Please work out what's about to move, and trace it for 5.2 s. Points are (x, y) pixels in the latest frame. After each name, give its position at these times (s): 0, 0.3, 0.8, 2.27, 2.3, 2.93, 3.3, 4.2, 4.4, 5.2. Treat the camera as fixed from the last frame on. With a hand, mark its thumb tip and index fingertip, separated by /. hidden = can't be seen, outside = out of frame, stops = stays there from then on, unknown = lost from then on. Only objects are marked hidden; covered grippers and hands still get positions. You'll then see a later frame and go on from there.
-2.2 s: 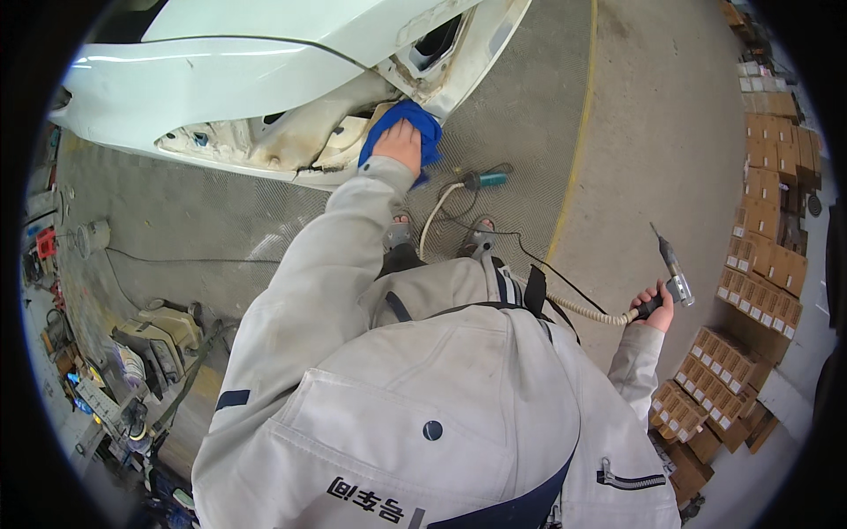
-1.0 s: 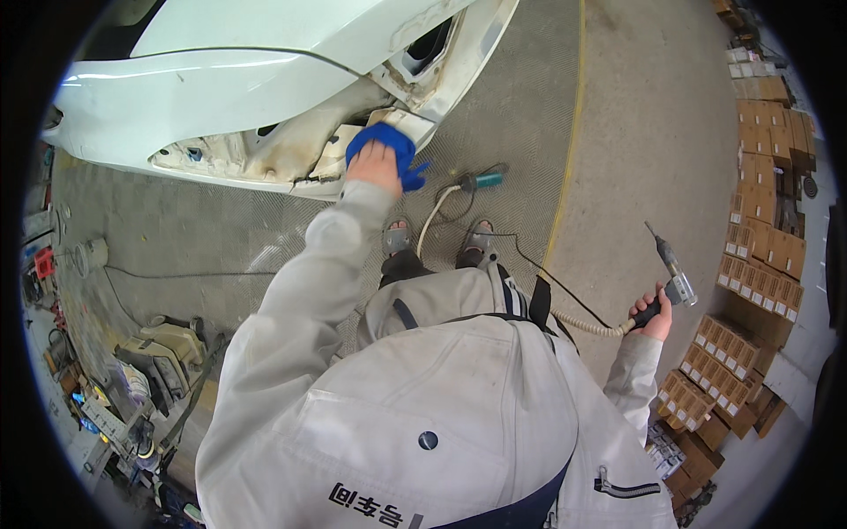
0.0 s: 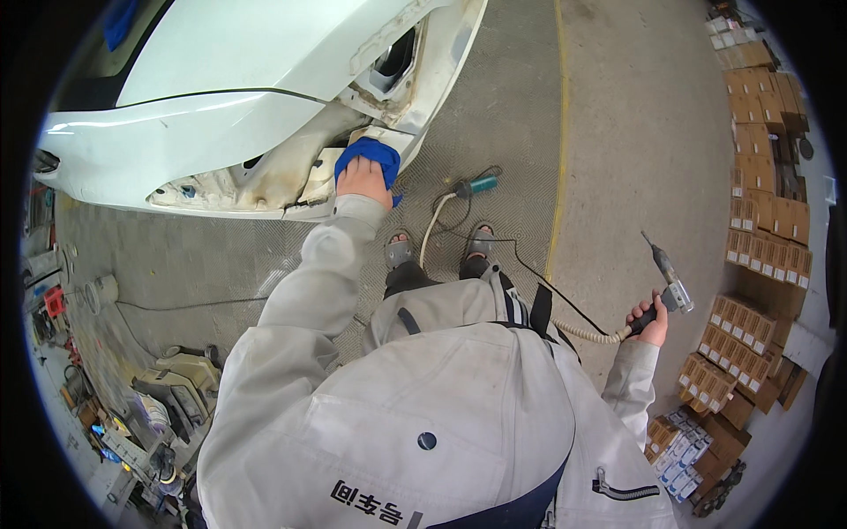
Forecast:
blue cloth: (368, 160) (375, 144) (371, 146) (370, 144) (368, 144) (366, 144) (360, 153) (293, 212) stops
hot air welding gun: (670, 291) (669, 291) (665, 292) (674, 285) (675, 285) (672, 283) (666, 268) (446, 164) (442, 163) (437, 161)
left hand: (384, 185)/(373, 160) (388, 171)/(378, 147) (384, 175)/(374, 152) (390, 163)/(377, 147) (390, 166)/(377, 148) (389, 165)/(374, 144) (383, 173)/(366, 155) (312, 244)/(301, 216) stops
right hand: (660, 297)/(655, 289) (659, 298)/(654, 291) (655, 299)/(650, 292) (660, 294)/(657, 285) (661, 293)/(657, 285) (658, 291)/(654, 283) (655, 276)/(643, 272) (432, 191)/(430, 197) (427, 188)/(424, 195) (422, 186)/(419, 193)

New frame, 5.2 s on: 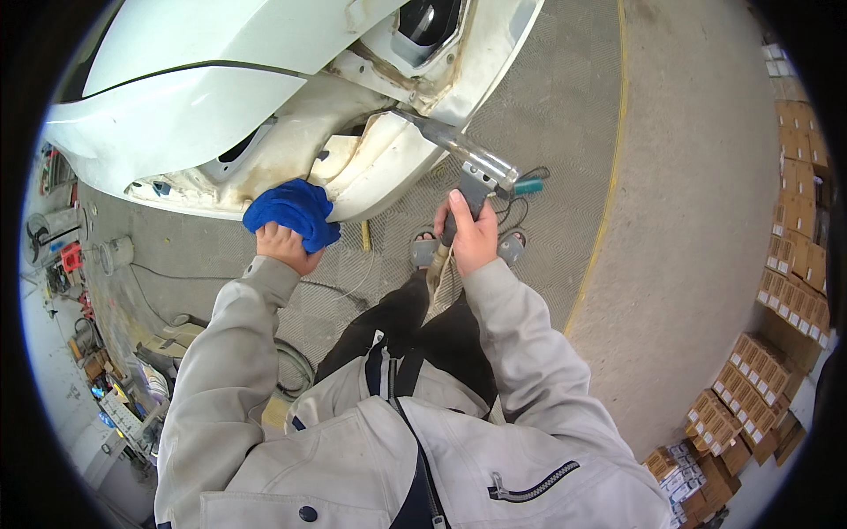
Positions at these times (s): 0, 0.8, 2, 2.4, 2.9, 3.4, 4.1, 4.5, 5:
blue cloth: (291, 212) (341, 172) (316, 190) stops
hot air welding gun: (478, 164) (626, 278) (723, 341) (792, 227) outside (187, 393) (586, 524) (606, 505) (621, 503)
left hand: (316, 244)/(308, 209) (361, 193)/(336, 165) (350, 97)/(336, 77) (664, 259)/(660, 219) (494, 256)/(495, 196) (261, 389)/(255, 350) (614, 502)/(601, 480) (633, 483)/(624, 467) (641, 482)/(626, 467)
right hand: (455, 194)/(450, 202) (596, 294)/(590, 289) (714, 331)/(706, 327) (783, 254)/(763, 235) (740, 202)/(520, 207) outside unknown

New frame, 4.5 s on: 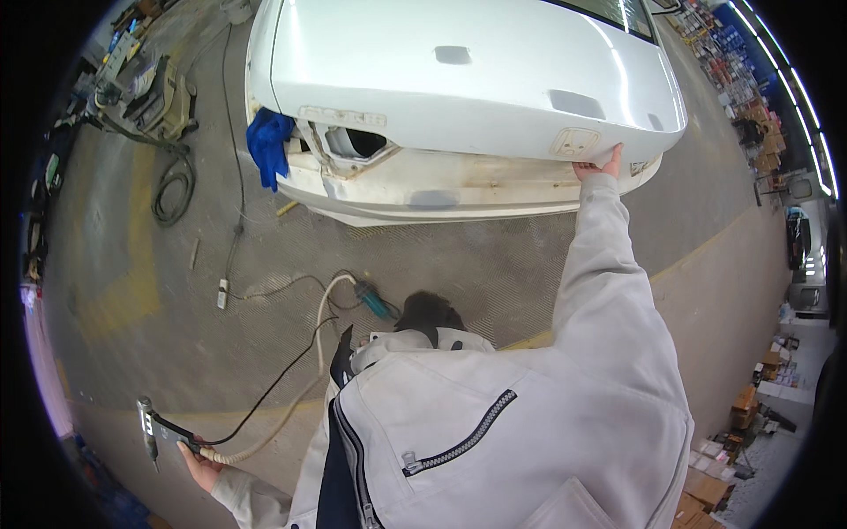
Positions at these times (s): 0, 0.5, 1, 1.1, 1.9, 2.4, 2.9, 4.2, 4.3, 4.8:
hot air welding gun: (153, 425) (155, 429) (166, 416) (167, 420) (230, 443) (223, 449) (235, 433) (313, 484) (320, 486) (347, 468)
left hand: (175, 442)/(185, 434) (175, 439)/(184, 428) (182, 423)/(192, 410) (184, 431)/(194, 417) (263, 456)/(271, 445) (258, 461)/(266, 449) (270, 448)/(276, 435) (336, 483)/(342, 474) (340, 482)/(346, 474) (363, 465)/(367, 461)
right hand: (620, 143)/(596, 146) (621, 147)/(592, 161) (666, 151)/(644, 148) (663, 151)/(642, 149) (616, 148)/(596, 138) (603, 155)/(572, 147) (590, 143)/(569, 135) (458, 263)/(466, 268) (459, 291)/(467, 294) (437, 413)/(429, 390)

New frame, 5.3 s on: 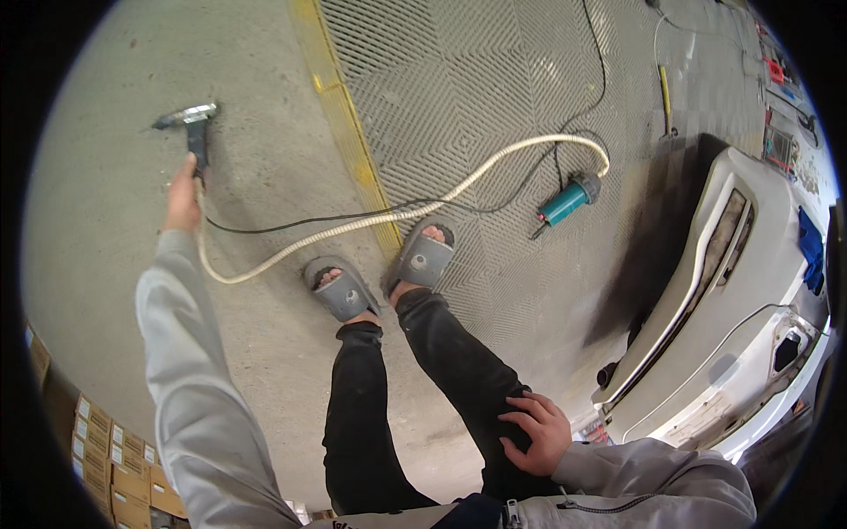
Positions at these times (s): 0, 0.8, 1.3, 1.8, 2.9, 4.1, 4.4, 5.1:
teal air blower unit: (568, 200) (563, 206) (535, 244) (539, 252) (539, 252) (539, 252) (539, 252) hidden
left hand: (190, 161)/(198, 163) (368, 468)/(368, 441) (347, 451)/(351, 437) (366, 445)/(364, 430) unknown
right hand: (506, 440)/(505, 416) (540, 225)/(560, 225) (503, 277)/(532, 265) (453, 458)/(450, 455) (795, 267)/(786, 262) unknown

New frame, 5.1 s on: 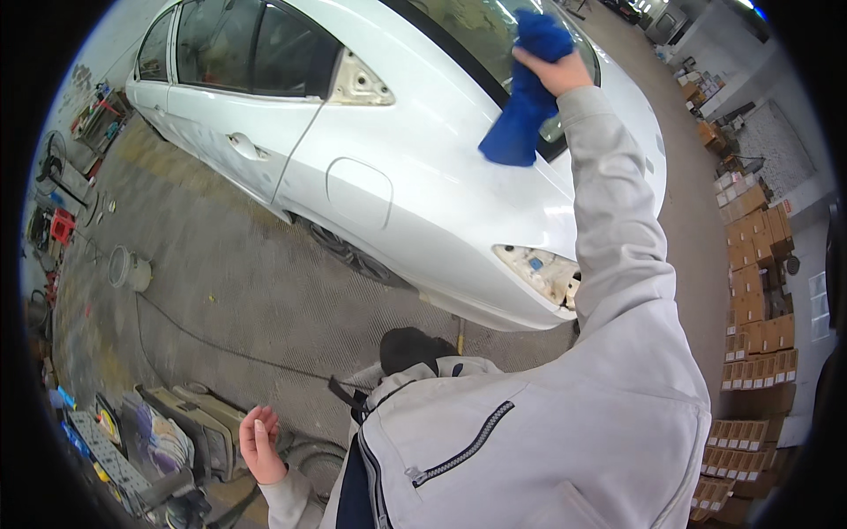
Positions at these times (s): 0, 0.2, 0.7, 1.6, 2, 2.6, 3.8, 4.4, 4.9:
blue cloth: (532, 82) (497, 81) (390, 50) hidden hidden hidden hidden hidden hidden
left hand: (254, 421)/(257, 407) (237, 373)/(240, 363) (222, 372)/(223, 374) (122, 267)/(123, 273) (107, 266)/(107, 271) (105, 208)/(106, 209) (100, 156)/(99, 161) (101, 126)/(99, 130) (127, 89)/(125, 92)
right hand: (515, 50)/(542, 32) (490, 87)/(530, 74) (366, 27)/(378, 7) (143, 57)/(144, 64) (115, 82)/(118, 83) (143, 50)/(145, 44) (132, 54)/(133, 52) (146, 47)/(147, 47) (178, 34)/(182, 31)

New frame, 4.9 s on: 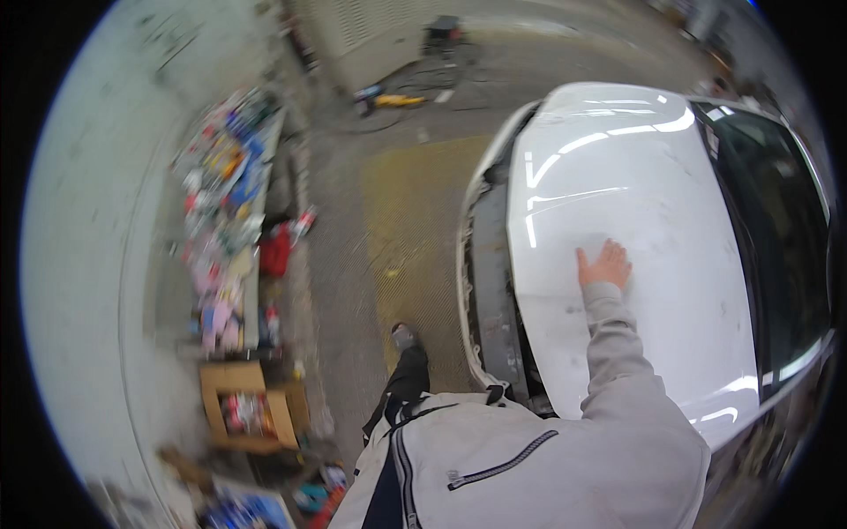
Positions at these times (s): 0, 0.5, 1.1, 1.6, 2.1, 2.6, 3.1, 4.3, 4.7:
black car key with keychain: hidden (706, 118) (706, 118) (706, 118) (706, 118) (703, 109) (555, 5) (356, 61) (317, 147)
left hand: (358, 468)/(364, 480) (259, 196)/(258, 209) (362, 147)/(357, 148) (427, 54)/(421, 55) (493, 59)/(486, 57) (508, 37)/(501, 34) (569, 8)/(557, 17) (361, 63)/(353, 69) (325, 140)/(317, 148)
right hand: (580, 252)/(610, 242) (603, 220)/(611, 240) (615, 84)/(623, 100) (684, 127)/(683, 137) (711, 154)/(723, 161) (696, 107)/(704, 110) (553, 0)/(559, 7) (344, 50)/(340, 51) (300, 134)/(292, 138)

